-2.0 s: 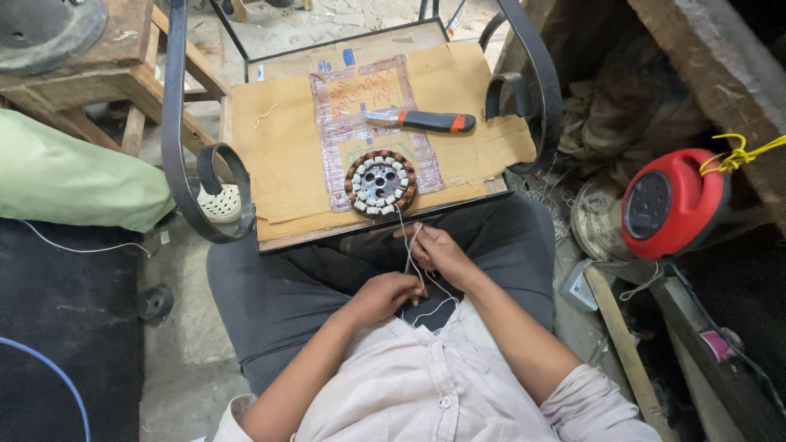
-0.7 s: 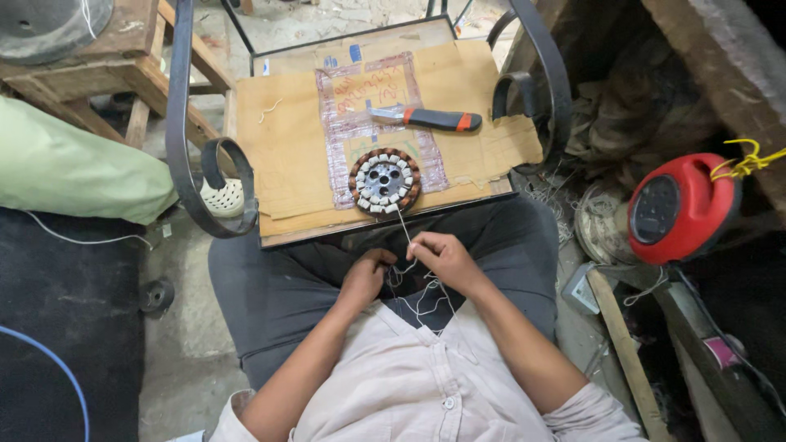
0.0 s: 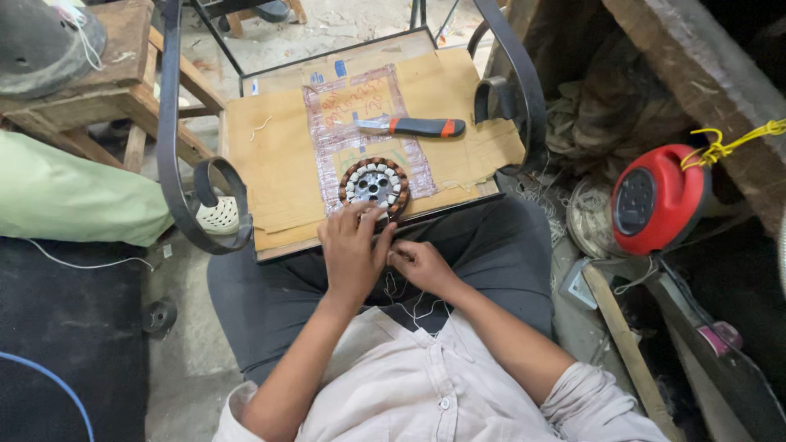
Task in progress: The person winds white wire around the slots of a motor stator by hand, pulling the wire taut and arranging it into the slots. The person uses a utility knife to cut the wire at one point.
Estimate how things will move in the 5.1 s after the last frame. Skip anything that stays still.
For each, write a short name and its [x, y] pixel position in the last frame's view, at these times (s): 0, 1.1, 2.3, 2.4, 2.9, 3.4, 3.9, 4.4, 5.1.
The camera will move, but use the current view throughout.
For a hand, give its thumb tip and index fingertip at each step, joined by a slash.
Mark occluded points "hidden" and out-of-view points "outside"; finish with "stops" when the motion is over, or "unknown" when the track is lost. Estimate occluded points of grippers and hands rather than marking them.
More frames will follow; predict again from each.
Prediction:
thin white wire: [399, 287] [391, 288] [383, 289] stops
left hand: [392, 230]/[382, 212] [378, 233]/[370, 216] [372, 269]/[375, 264] [375, 267]/[381, 269] [376, 265]/[375, 266] [361, 254]/[357, 265] [345, 248]/[353, 252] [351, 249]/[357, 253] [352, 249]/[358, 254]
right hand: [391, 258]/[391, 260] [425, 258]/[410, 236] [391, 263]/[396, 260] [386, 269]/[391, 264] [385, 273]/[390, 268] [391, 263]/[399, 267] [413, 257]/[422, 270] [413, 248]/[422, 261] [414, 241]/[417, 250]

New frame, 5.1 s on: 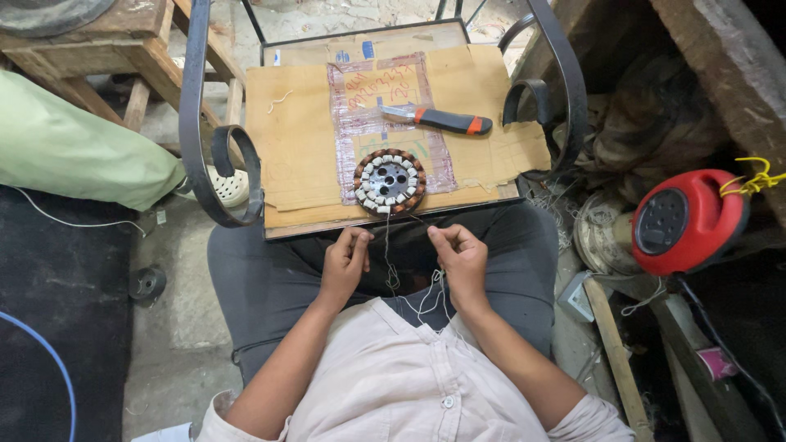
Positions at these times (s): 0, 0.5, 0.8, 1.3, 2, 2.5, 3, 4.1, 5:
thin white wire: [395, 281] [396, 281] [396, 282] [394, 281] [406, 284] [404, 282] [426, 249] [462, 241] [396, 282]
left hand: [366, 236]/[370, 241] [366, 237]/[370, 241] [366, 236]/[371, 240] [366, 236]/[371, 241] [367, 238]/[372, 243] [380, 236]/[404, 248] [444, 357]/[452, 354] unknown
right hand: [431, 234]/[433, 244] [419, 240]/[423, 246] [418, 242]/[423, 247] [405, 221]/[414, 221] [384, 192]/[391, 190] [470, 424]/[464, 423] [433, 251]/[414, 269] [489, 269]/[478, 285] [458, 301]/[450, 293]

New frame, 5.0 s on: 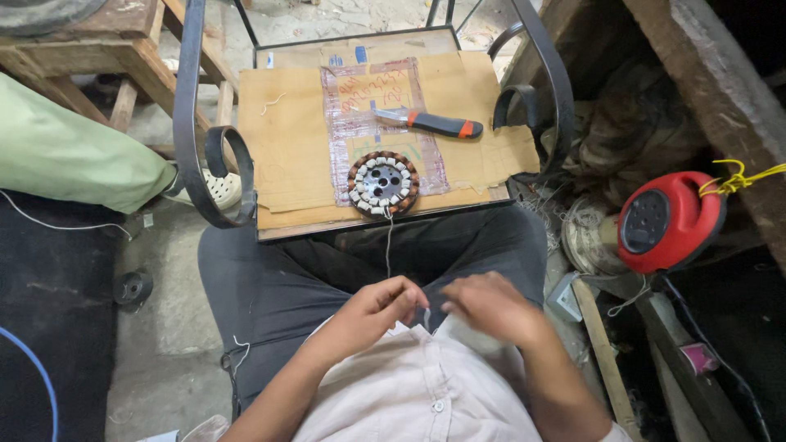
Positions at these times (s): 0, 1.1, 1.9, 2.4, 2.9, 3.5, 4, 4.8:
grey and orange utility knife: [430, 123] [430, 123] [430, 123] [430, 123] [430, 123] [430, 123] [437, 129] [434, 259]
thin white wire: [392, 280] [396, 260] [395, 249] [375, 241] [377, 241] [384, 242] [393, 244] [383, 242]
left hand: [412, 295]/[420, 305] [394, 226]/[403, 225] [393, 247]/[401, 255] [374, 239]/[384, 236] [377, 243]/[386, 241] [383, 245]/[390, 242] [391, 250]/[399, 250] [380, 240]/[387, 242]
right hand: [452, 299]/[444, 292] [402, 242]/[406, 252] [408, 231]/[409, 234] [406, 229]/[407, 219] [401, 215]/[398, 206] [403, 212]/[401, 205] [440, 147]/[445, 120] [439, 287]/[443, 251]

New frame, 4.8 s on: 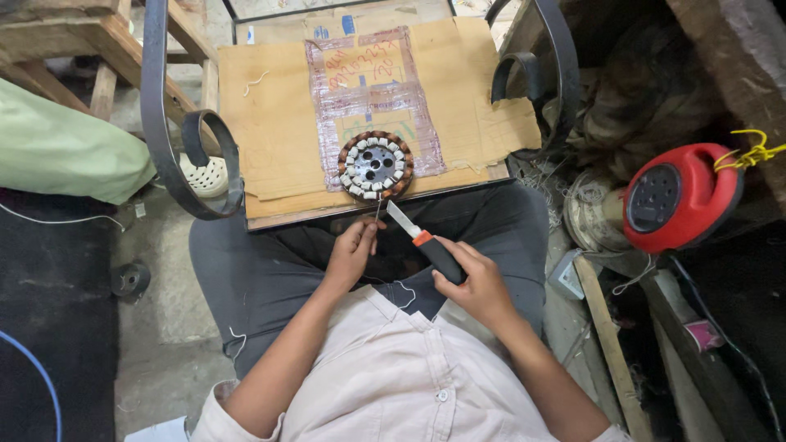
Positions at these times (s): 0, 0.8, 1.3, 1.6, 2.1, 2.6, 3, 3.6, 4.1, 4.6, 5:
grey and orange utility knife: [430, 246] [430, 246] [425, 243] [429, 241] [452, 209] [447, 229] [436, 246] [430, 249] stops
left hand: [374, 227]/[382, 228] [375, 228]/[383, 229] [375, 228]/[383, 229] [376, 228]/[383, 228] [382, 230]/[388, 232] stops
right hand: [436, 274]/[439, 237] [435, 272]/[438, 234] [431, 270]/[434, 230] [435, 269]/[433, 232] [475, 216]/[453, 207] [467, 241]/[445, 226] [454, 248]/[423, 245] [440, 244]/[424, 253] [440, 254]/[421, 255] [435, 252]/[415, 252] [440, 257]/[418, 250]

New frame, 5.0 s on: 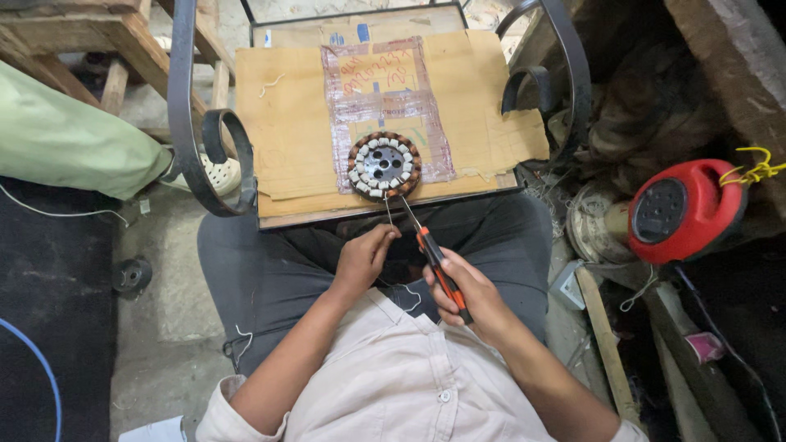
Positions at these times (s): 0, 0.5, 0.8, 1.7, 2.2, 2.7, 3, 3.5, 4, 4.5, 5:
grey and orange utility knife: [435, 257] [457, 139] [455, 113] stops
thin white wire: [392, 230] [392, 231] [406, 237] [433, 282] [304, 324] [325, 339] [284, 321] [391, 272] [390, 268] [398, 259] [387, 263]
left hand: [391, 236]/[394, 232] [394, 241]/[399, 238] [411, 264]/[421, 260] [273, 388]/[278, 384] outside outside outside [361, 235]/[345, 220] [387, 217]/[389, 214] [396, 222]/[397, 221] [381, 230]/[393, 234]
right hand: [447, 261]/[425, 253] [457, 162]/[473, 138] [429, 213]/[419, 198] [527, 244]/[460, 238] [332, 310]/[295, 306] [307, 311]/[294, 310] [407, 254]/[401, 248] [436, 229]/[442, 212] [423, 220]/[418, 225] [420, 214]/[421, 221] [407, 215]/[406, 210]

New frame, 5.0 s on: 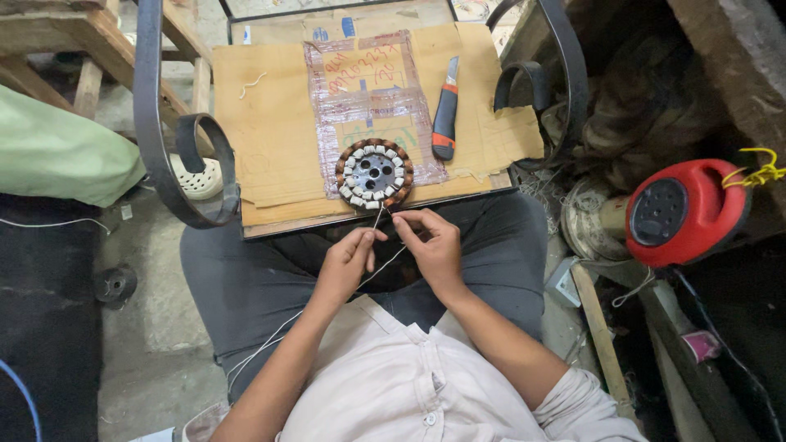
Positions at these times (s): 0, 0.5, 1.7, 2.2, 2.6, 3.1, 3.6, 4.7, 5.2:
thin white wire: [378, 270] [380, 265] [379, 259] [371, 237] [417, 267] [430, 261] [422, 285] [424, 280] [414, 289]
left hand: [372, 235]/[385, 239] [373, 237]/[384, 241] [374, 239]/[383, 242] [367, 237]/[371, 232] [405, 255]/[400, 232] [469, 414]/[471, 402] [411, 232]/[432, 249] [493, 433]/[487, 410] [392, 301]/[394, 282]
right hand: [398, 220]/[397, 216] [399, 222]/[398, 214] [388, 194]/[390, 188] [440, 221]/[441, 225] outside/[603, 433] [428, 241]/[418, 255] [478, 375]/[471, 355] [430, 274]/[425, 288] [426, 312]/[427, 318]

